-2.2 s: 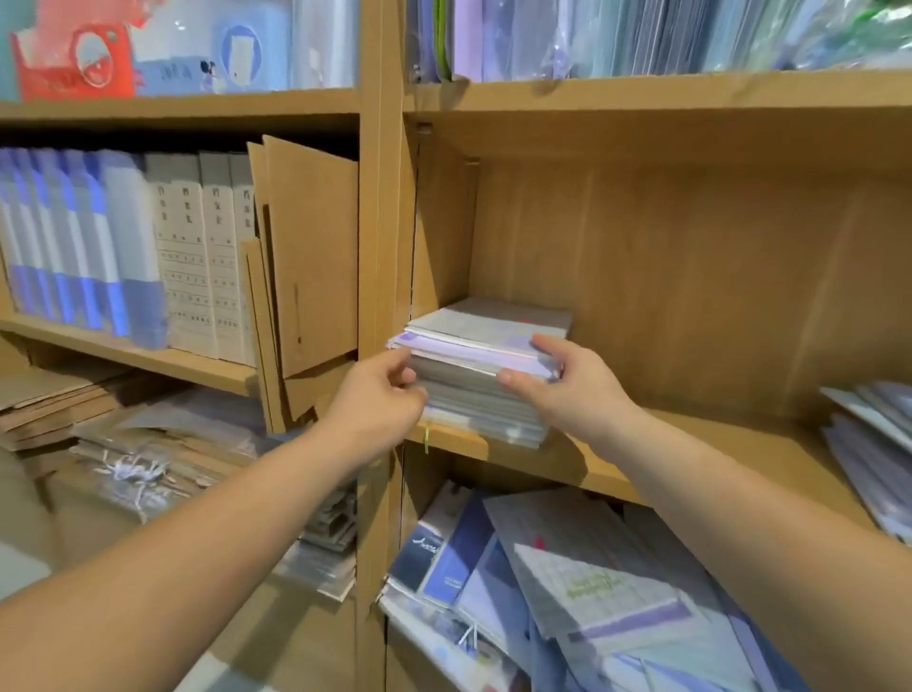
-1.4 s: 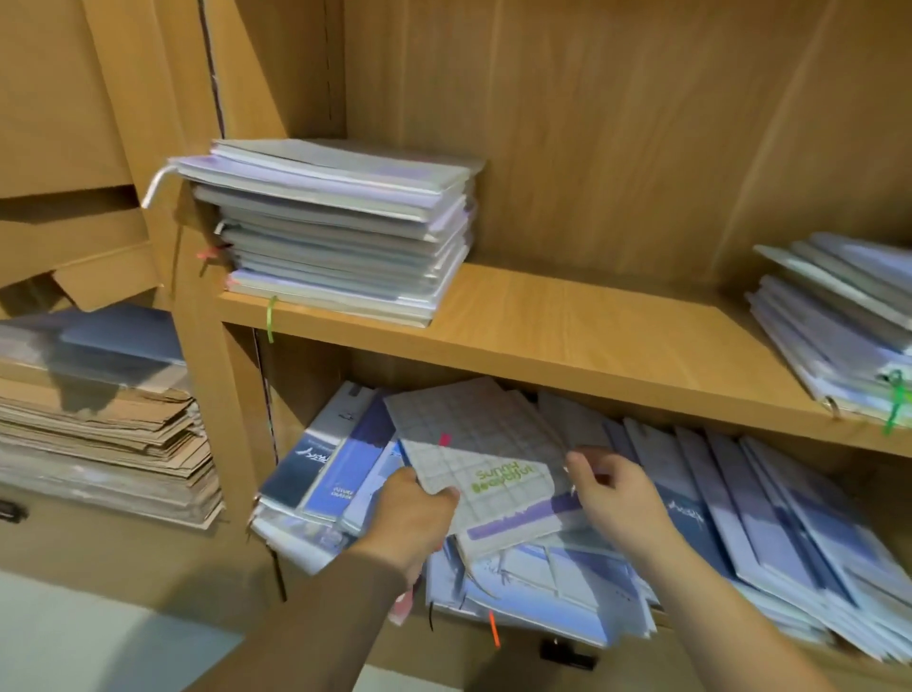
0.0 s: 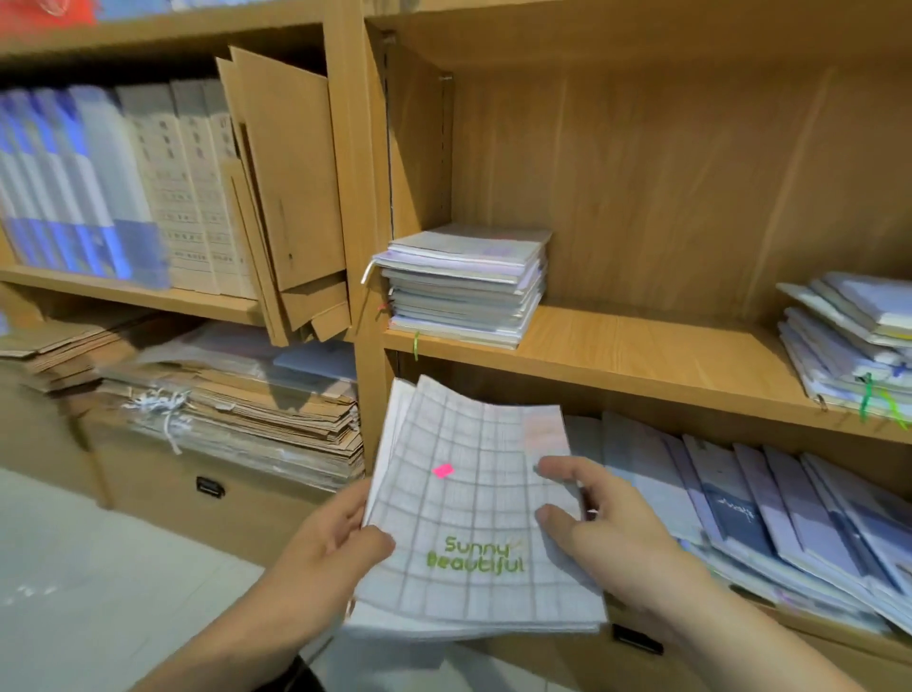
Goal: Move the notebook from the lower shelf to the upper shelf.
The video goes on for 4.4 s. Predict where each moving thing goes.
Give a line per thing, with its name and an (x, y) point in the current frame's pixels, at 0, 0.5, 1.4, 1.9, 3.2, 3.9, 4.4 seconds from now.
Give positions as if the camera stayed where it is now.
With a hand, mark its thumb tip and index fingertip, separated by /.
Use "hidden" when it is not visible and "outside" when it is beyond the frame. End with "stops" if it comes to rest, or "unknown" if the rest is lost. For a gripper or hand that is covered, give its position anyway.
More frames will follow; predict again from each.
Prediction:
white grid 'Sunny Beautiful' notebook bunch: (477, 507) (493, 288) (466, 241) stops
lavender and pale blue notebook bunch: hidden hidden (608, 454) (608, 454) (549, 463) (630, 457) (643, 506)
left hand: (388, 542)/(425, 480) (418, 280)/(437, 249) (422, 251)/(411, 243) (531, 513)/(532, 504) (502, 471)/(505, 476) (573, 455)/(578, 452) (595, 507)/(593, 508)
right hand: (540, 502)/(537, 461) (546, 278)/(553, 232) (476, 251)/(517, 227) (600, 500)/(604, 482) (617, 553)/(620, 502) (734, 476)/(714, 510) (789, 527)/(814, 530)

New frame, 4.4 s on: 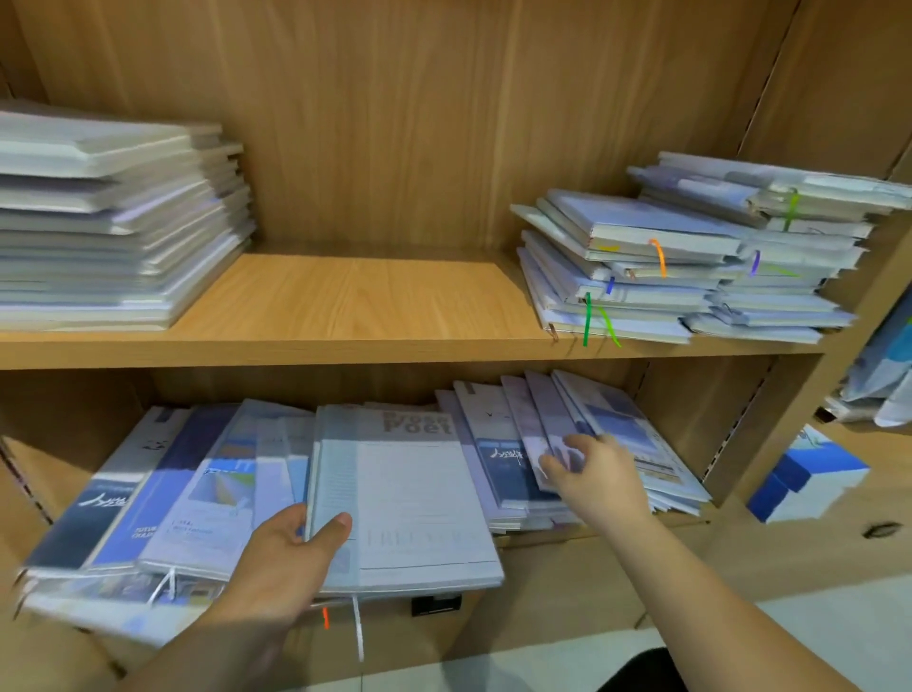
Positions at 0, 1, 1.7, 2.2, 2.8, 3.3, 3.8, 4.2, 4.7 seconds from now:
lavender and pale blue notebook bunch: (399, 497) (435, 470) (408, 473) (397, 478) (336, 584) outside outside outside outside
left hand: (346, 515)/(347, 513) (347, 491)/(340, 506) (393, 504)/(341, 493) (359, 492)/(357, 454) (165, 625)/(183, 530) unknown
right hand: (544, 456)/(564, 449) (393, 562)/(419, 540) (418, 513)/(459, 472) (455, 494)/(468, 493) (420, 545)/(443, 476) outside outside outside outside/(58, 25)

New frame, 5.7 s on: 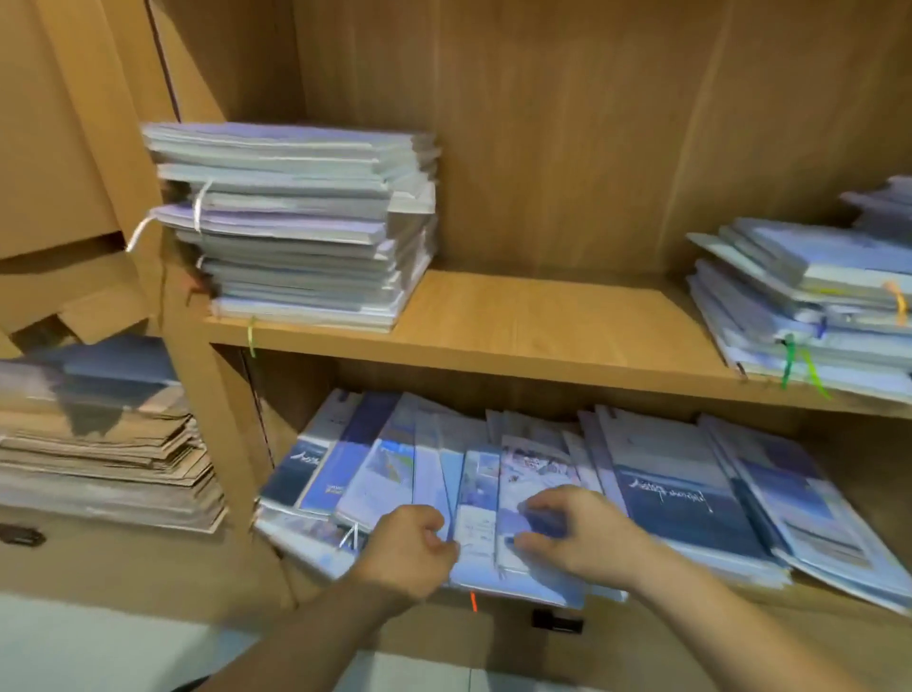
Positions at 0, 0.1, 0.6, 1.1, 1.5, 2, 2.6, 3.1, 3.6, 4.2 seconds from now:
blue sky cover notebook bunch: (442, 464) (442, 464) (442, 464) (464, 493) (455, 464) (387, 491) (385, 494) (343, 509) (392, 457) (271, 106)
left hand: (451, 543)/(426, 551) (476, 541)/(447, 544) (503, 476)/(519, 489) (443, 517)/(425, 530) (473, 512)/(456, 492) (320, 525)/(317, 519) (335, 517)/(321, 491) (256, 557)/(258, 507) outside/(103, 472) (84, 31)/(90, 55)
right hand: (509, 539)/(525, 512) (496, 556)/(515, 500) (484, 570)/(487, 467) (540, 465)/(532, 440) (480, 527)/(464, 475) (451, 497)/(463, 473) (386, 555)/(381, 521) (381, 511)/(404, 466) (490, 529)/(539, 417) (293, 31)/(359, 82)

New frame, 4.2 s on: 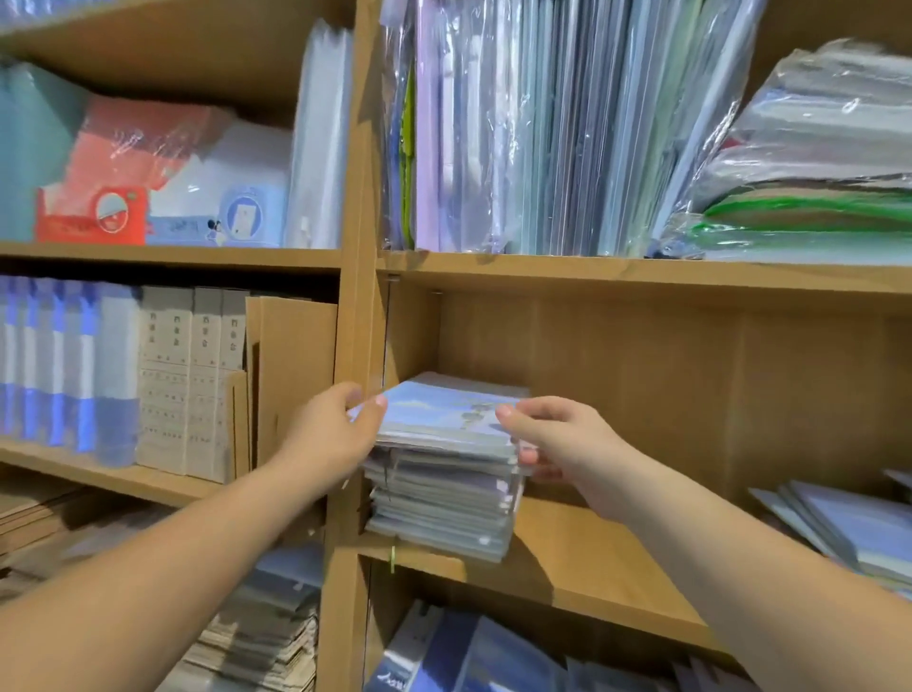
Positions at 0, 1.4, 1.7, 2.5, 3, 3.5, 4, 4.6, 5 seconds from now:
landscape 'Fantasy' notebook bunch: hidden outside outside outside outside (542, 602) (465, 366) (446, 386) (446, 386)
left hand: (380, 390)/(365, 387) outside outside outside outside (393, 657)/(407, 527) (394, 334)/(393, 346) (388, 475)/(395, 437) outside
right hand: (492, 406)/(509, 410) outside outside outside outside (637, 655)/(663, 571) (513, 322)/(526, 340) (503, 448)/(509, 421) outside

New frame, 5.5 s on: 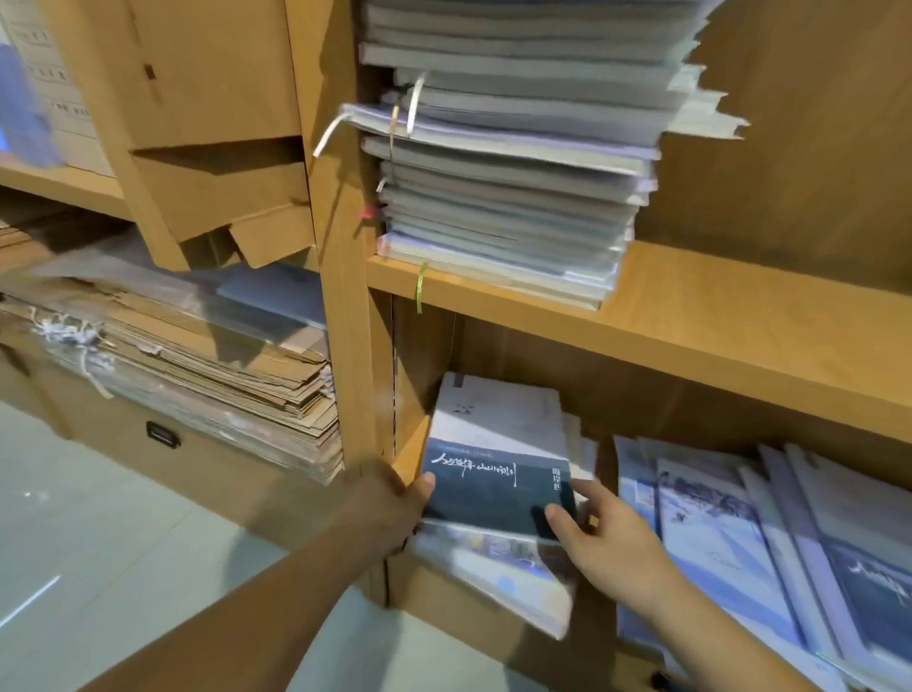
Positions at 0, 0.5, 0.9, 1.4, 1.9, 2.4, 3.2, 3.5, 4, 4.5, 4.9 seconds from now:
navy and white notebook bunch: (496, 478) (502, 491) (499, 512) (491, 527) hidden hidden outside (834, 283) (800, 270) stops
small mountain cover notebook bunch: (712, 549) (712, 549) (712, 549) (712, 549) (712, 549) (712, 549) (712, 549) (712, 549) (712, 549) (730, 568) (629, 519)
left hand: (428, 467)/(406, 502) (456, 502)/(451, 482) (450, 492)/(452, 485) (448, 511)/(451, 450) outside/(353, 591) unknown
right hand: (550, 510)/(555, 498) (529, 544)/(552, 526) (526, 559)/(549, 525) (550, 560)/(556, 520) unknown

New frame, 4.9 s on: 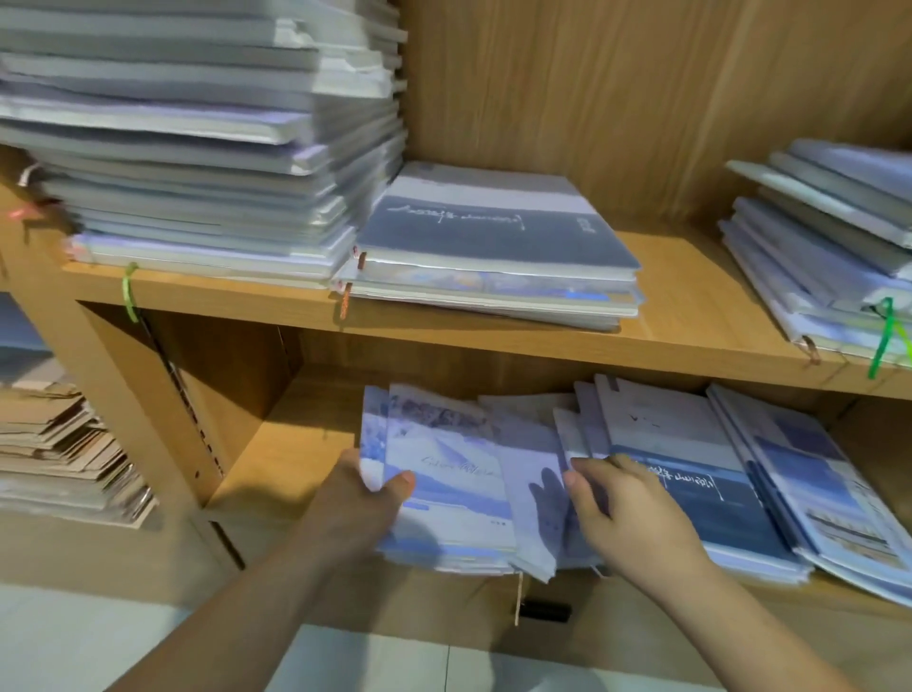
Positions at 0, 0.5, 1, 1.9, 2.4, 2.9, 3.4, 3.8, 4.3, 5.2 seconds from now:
small mountain cover notebook bunch: (445, 478) (439, 483) (393, 511) (413, 559) (875, 335) outside outside outside outside hidden
pale blue grid notebook with pink sticker: (534, 457) (534, 457) (534, 457) (534, 457) (534, 457) (534, 457) (534, 457) (534, 457) (534, 457) (511, 487)
left hand: (414, 475)/(400, 471) (394, 501)/(389, 484) (356, 531)/(332, 494) (320, 678)/(277, 508) unknown
right hand: (571, 474)/(570, 484) (501, 494)/(517, 470) (446, 521)/(430, 449) (477, 545)/(507, 451) unknown

